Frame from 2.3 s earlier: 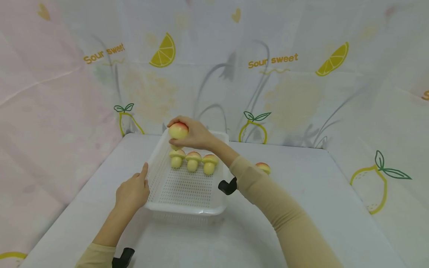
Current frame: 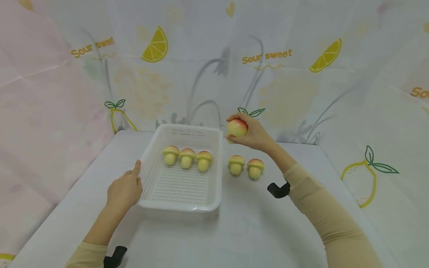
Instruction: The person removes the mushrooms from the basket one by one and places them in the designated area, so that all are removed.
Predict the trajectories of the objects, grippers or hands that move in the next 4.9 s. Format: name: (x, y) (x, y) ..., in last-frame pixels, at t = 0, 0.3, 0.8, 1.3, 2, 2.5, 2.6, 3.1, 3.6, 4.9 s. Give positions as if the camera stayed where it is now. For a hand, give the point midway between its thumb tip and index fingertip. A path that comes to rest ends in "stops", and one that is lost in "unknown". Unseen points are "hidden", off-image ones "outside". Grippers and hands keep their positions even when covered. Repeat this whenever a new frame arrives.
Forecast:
yellow toy mushroom with red cap: (237, 130) (247, 133) (261, 140) (273, 150) (277, 169) (274, 174) stops
right hand: (225, 130) (236, 132) (251, 139) (263, 149) (269, 168) (267, 171) (267, 171) (267, 169) (266, 169) (260, 148)

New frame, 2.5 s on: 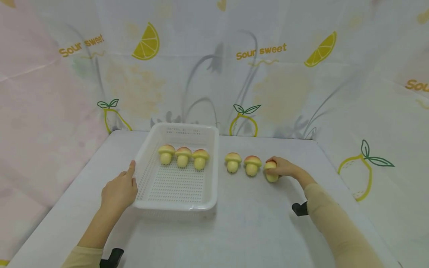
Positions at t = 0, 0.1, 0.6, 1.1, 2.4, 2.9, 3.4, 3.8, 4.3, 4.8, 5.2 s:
right hand: (263, 168) (264, 168) (263, 166) (263, 166) (256, 145) (233, 136) (207, 129) (187, 119) (183, 123) (187, 138) (187, 149)

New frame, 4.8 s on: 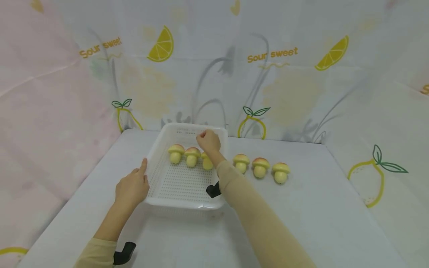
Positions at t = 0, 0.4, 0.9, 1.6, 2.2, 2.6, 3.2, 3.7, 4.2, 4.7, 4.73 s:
yellow toy mushroom with red cap: (208, 160) (208, 160) (207, 160) (204, 160) (189, 135) (186, 125) (188, 123) (200, 121) (213, 119) (229, 122) (231, 122)
right hand: (196, 138) (197, 149) (199, 156) (197, 156) (185, 131) (177, 124) (177, 121) (189, 118) (200, 117) (217, 120) (218, 120)

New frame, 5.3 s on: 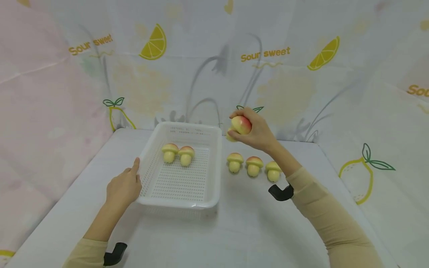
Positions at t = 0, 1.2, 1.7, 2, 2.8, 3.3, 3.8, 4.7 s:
yellow toy mushroom with red cap: (239, 127) (257, 147) (243, 169) (236, 179) (232, 182) stops
right hand: (227, 126) (243, 147) (231, 170) (227, 179) (226, 179) (228, 179) stops

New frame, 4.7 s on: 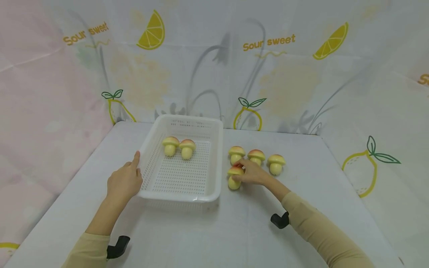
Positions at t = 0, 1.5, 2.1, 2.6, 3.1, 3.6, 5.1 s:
right hand: (231, 173) (233, 154) (218, 135) (195, 125) (172, 119) (173, 122) (183, 146)

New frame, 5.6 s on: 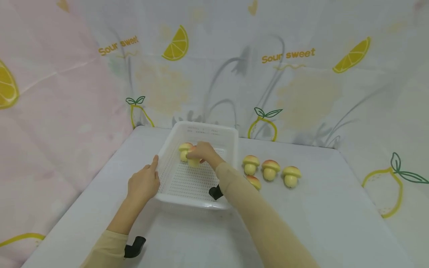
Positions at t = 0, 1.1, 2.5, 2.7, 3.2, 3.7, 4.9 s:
yellow toy mushroom with red cap: (194, 157) (189, 145) (221, 143) (226, 144) (238, 145) (247, 146) (271, 149)
right hand: (188, 156) (182, 141) (212, 139) (216, 139) (227, 140) (236, 141) (257, 147)

